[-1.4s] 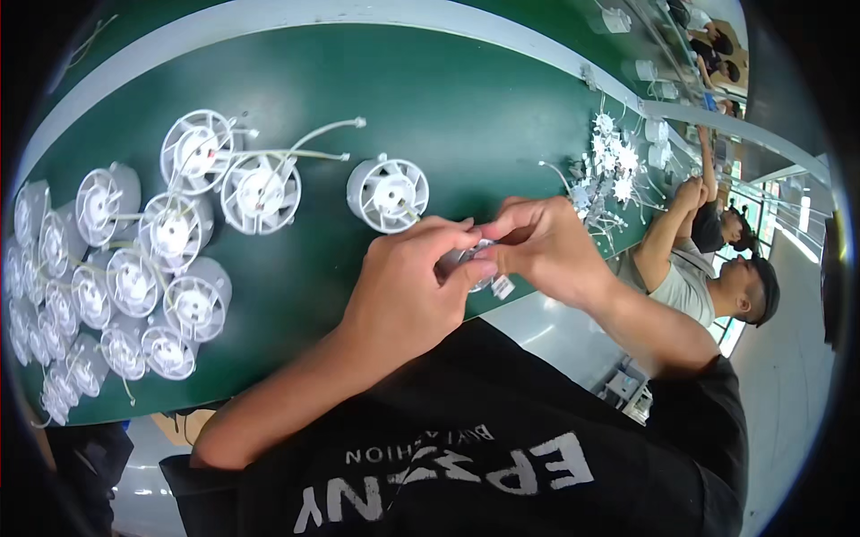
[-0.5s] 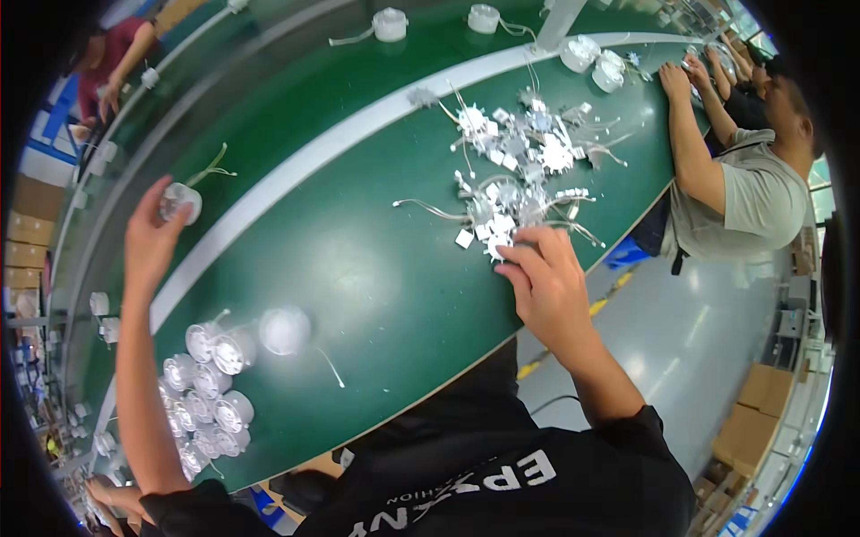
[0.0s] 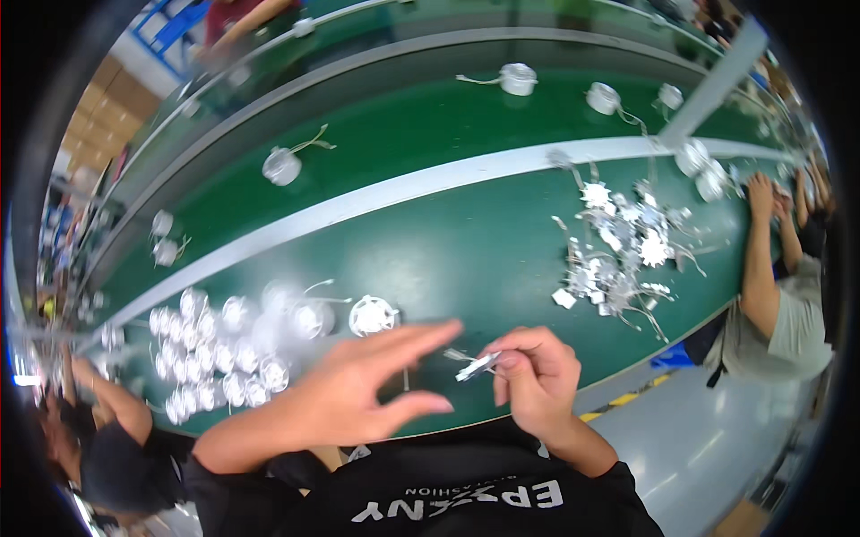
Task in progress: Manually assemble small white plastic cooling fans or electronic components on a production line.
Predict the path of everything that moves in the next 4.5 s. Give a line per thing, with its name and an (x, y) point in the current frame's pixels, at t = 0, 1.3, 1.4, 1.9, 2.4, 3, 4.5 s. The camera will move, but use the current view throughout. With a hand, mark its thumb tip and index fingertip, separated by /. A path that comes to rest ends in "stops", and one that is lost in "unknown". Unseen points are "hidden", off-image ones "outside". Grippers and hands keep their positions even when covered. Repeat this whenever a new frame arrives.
white round fan housing with wires: (374, 318) (374, 318) (374, 318) (374, 318) (379, 336) (367, 369) (385, 358)
star-shaped plate with wired connector: (477, 365) (399, 379) (393, 381) (401, 367) (409, 370) (433, 402) (391, 364)
left hand: (442, 406)/(455, 330) (391, 395)/(391, 350) (391, 391)/(388, 354) (387, 371)/(379, 339) (383, 363)/(374, 305) (395, 422)/(375, 334) (391, 389)/(385, 329)
right hand: (499, 347)/(493, 341) (425, 376)/(414, 360) (418, 384)/(412, 367) (430, 373)/(432, 362) (424, 374)/(418, 372) (429, 391)/(429, 394) (421, 370)/(422, 363)

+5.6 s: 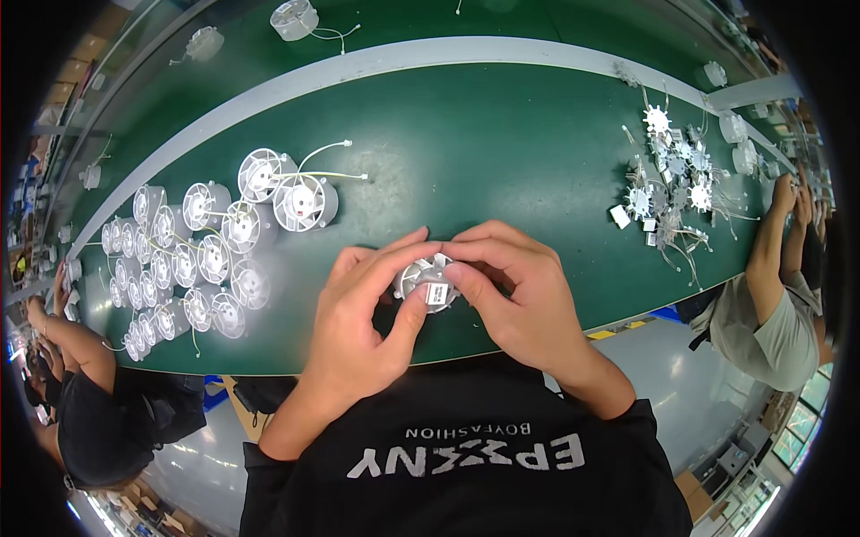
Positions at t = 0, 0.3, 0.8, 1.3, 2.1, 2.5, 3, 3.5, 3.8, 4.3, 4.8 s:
white round fan housing with wires: (426, 281) (425, 285) (420, 285) (422, 285) (423, 287) (423, 284) (423, 290) (415, 281) (424, 284) (408, 283) (418, 273)
star-shaped plate with wired connector: (430, 286) (427, 292) (430, 288) (432, 284) (439, 292) (433, 289) (437, 288) (439, 277) (454, 279) (455, 285) (454, 288)
left hand: (424, 298)/(432, 248) (421, 294)/(424, 255) (416, 289)/(426, 249) (421, 286)/(425, 243) (432, 296)/(430, 253) (423, 289)/(427, 250) (432, 291)/(424, 246) (439, 286)/(432, 240) (449, 292)/(445, 244) (454, 296)/(446, 263) (453, 340)/(460, 250)
right hand: (456, 274)/(444, 254) (444, 287)/(439, 261) (447, 274)/(436, 257) (450, 267)/(438, 247) (450, 281)/(439, 255) (444, 277)/(436, 252) (431, 272)/(438, 252) (442, 270)/(442, 239) (457, 273)/(461, 245) (452, 280)/(451, 256) (514, 228)/(507, 206)

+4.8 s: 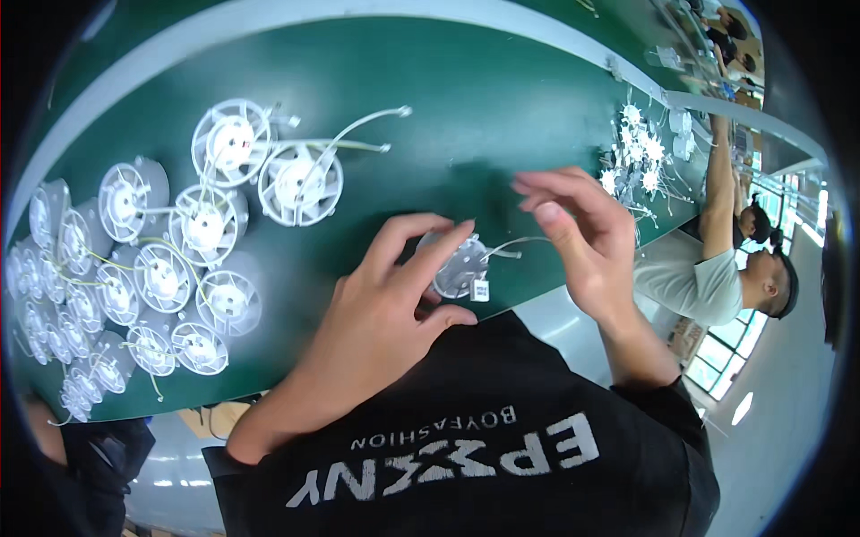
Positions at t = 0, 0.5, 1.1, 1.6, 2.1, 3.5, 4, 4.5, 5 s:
white round fan housing with wires: (453, 263) outside hidden hidden hidden hidden hidden hidden hidden
white round fan housing with wires: (300, 185) (300, 185) (300, 185) (300, 185) (300, 185) (300, 185) (300, 185) (300, 185) (325, 193)
star-shaped plate with wired connector: hidden hidden (604, 63) (458, 296) (454, 258) (433, 322) (432, 305) (428, 318) (462, 259)
right hand: (529, 211)/(516, 186) (616, 228)/(627, 215) (608, 92)/(610, 78) (501, 278)/(496, 263) (490, 230)/(494, 217) (494, 328)/(490, 318) (452, 301)/(433, 266) (455, 297)/(454, 287) (469, 253)/(466, 251)

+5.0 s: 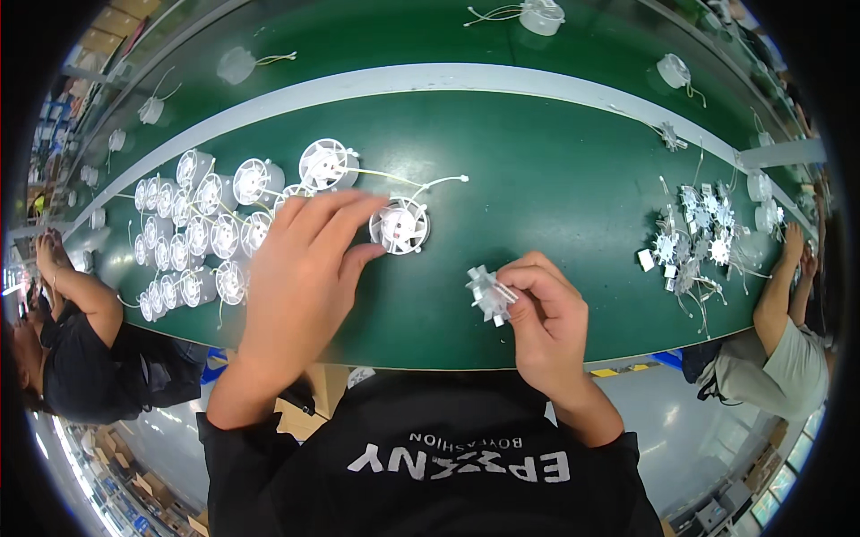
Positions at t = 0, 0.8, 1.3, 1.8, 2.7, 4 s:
white round fan housing with wires: (399, 226) (440, 262) (447, 263) (469, 259) (467, 270) (476, 265)
star-shaped plate with wired connector: (489, 294) (508, 348) (624, 291) (481, 265) (470, 279) (476, 269)
left hand: (360, 243)/(380, 199) (451, 308)/(459, 222) (464, 330)/(455, 222) (481, 313)/(475, 207) (462, 301)/(462, 222) (465, 263)/(483, 229)
right hand: (498, 291)/(493, 287) (503, 322)/(491, 323) (619, 291)/(612, 277) (507, 286)/(517, 266) (524, 285)/(530, 270) (497, 266)/(482, 222)

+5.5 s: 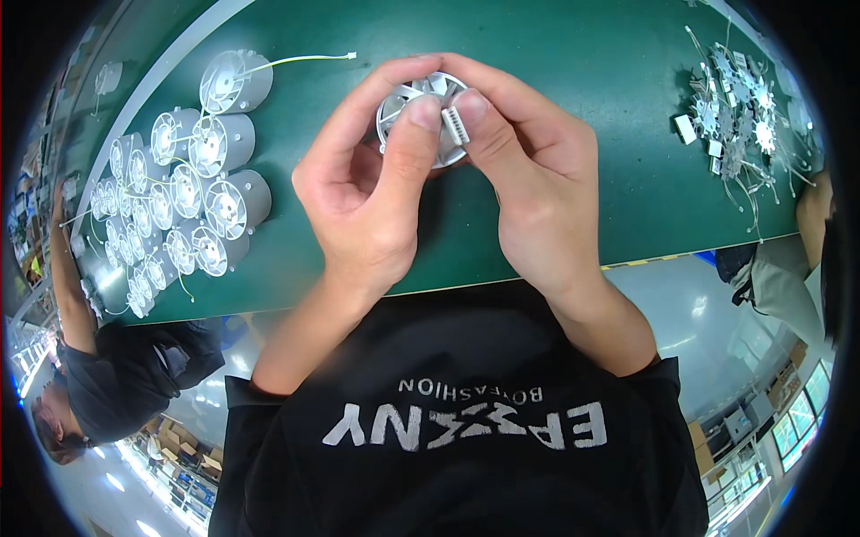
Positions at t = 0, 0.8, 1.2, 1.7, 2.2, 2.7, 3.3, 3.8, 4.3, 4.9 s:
white round fan housing with wires: (425, 124) (421, 118) (409, 128) (405, 161) (392, 150) (410, 139) outside hidden hidden hidden
star-shaped plate with wired connector: (433, 128) (429, 126) (411, 131) (403, 160) (392, 153) (423, 134) hidden hidden hidden hidden
star-shaped plate with wired connector: hidden hidden hidden hidden hidden hidden hidden hidden (676, 80) (455, 187)
left hand: (408, 110)/(420, 60) (397, 107)/(417, 61) (358, 111)/(411, 80) (324, 119)/(417, 115) (294, 115)/(386, 97) (416, 147)/(430, 90) (157, 2)/outside (101, 99)/(100, 46) (329, 248)/(328, 199) (454, 237)/(450, 128)
right hand: (458, 92)/(423, 60) (470, 153)/(474, 107) (484, 146)/(488, 129) (484, 185)/(482, 167) (489, 161)/(486, 131) (482, 148)/(496, 139) (587, 201)/(587, 175) (707, 173)/(722, 155) (730, 113)/(723, 108) (582, 139)/(554, 118)

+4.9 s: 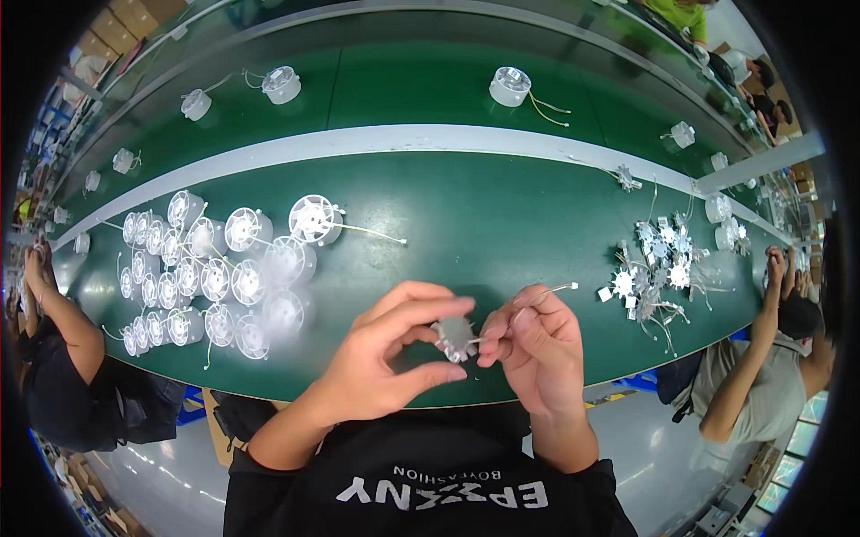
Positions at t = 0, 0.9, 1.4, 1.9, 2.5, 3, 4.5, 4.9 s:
white round fan housing with wires: (282, 314) (282, 314) (292, 311) (396, 359) (409, 359) (410, 353) (421, 332) (426, 331)
star-shaped plate with wired connector: (456, 337) (422, 343) (407, 369) (406, 400) (456, 430) (444, 447) (427, 340) (432, 340)
left hand: (450, 366)/(459, 304) (402, 342)/(425, 313) (285, 344)/(272, 313) (356, 387)/(362, 338) (416, 380)/(428, 322) (428, 406)/(426, 322) (420, 374)/(419, 295) (417, 366)/(426, 299)
right hand: (528, 313)/(514, 302) (448, 343)/(447, 325) (429, 358)/(427, 355) (431, 381)/(430, 374) (449, 402)/(445, 406) (449, 404)/(450, 416) (464, 348)/(465, 335) (478, 351)/(474, 334)

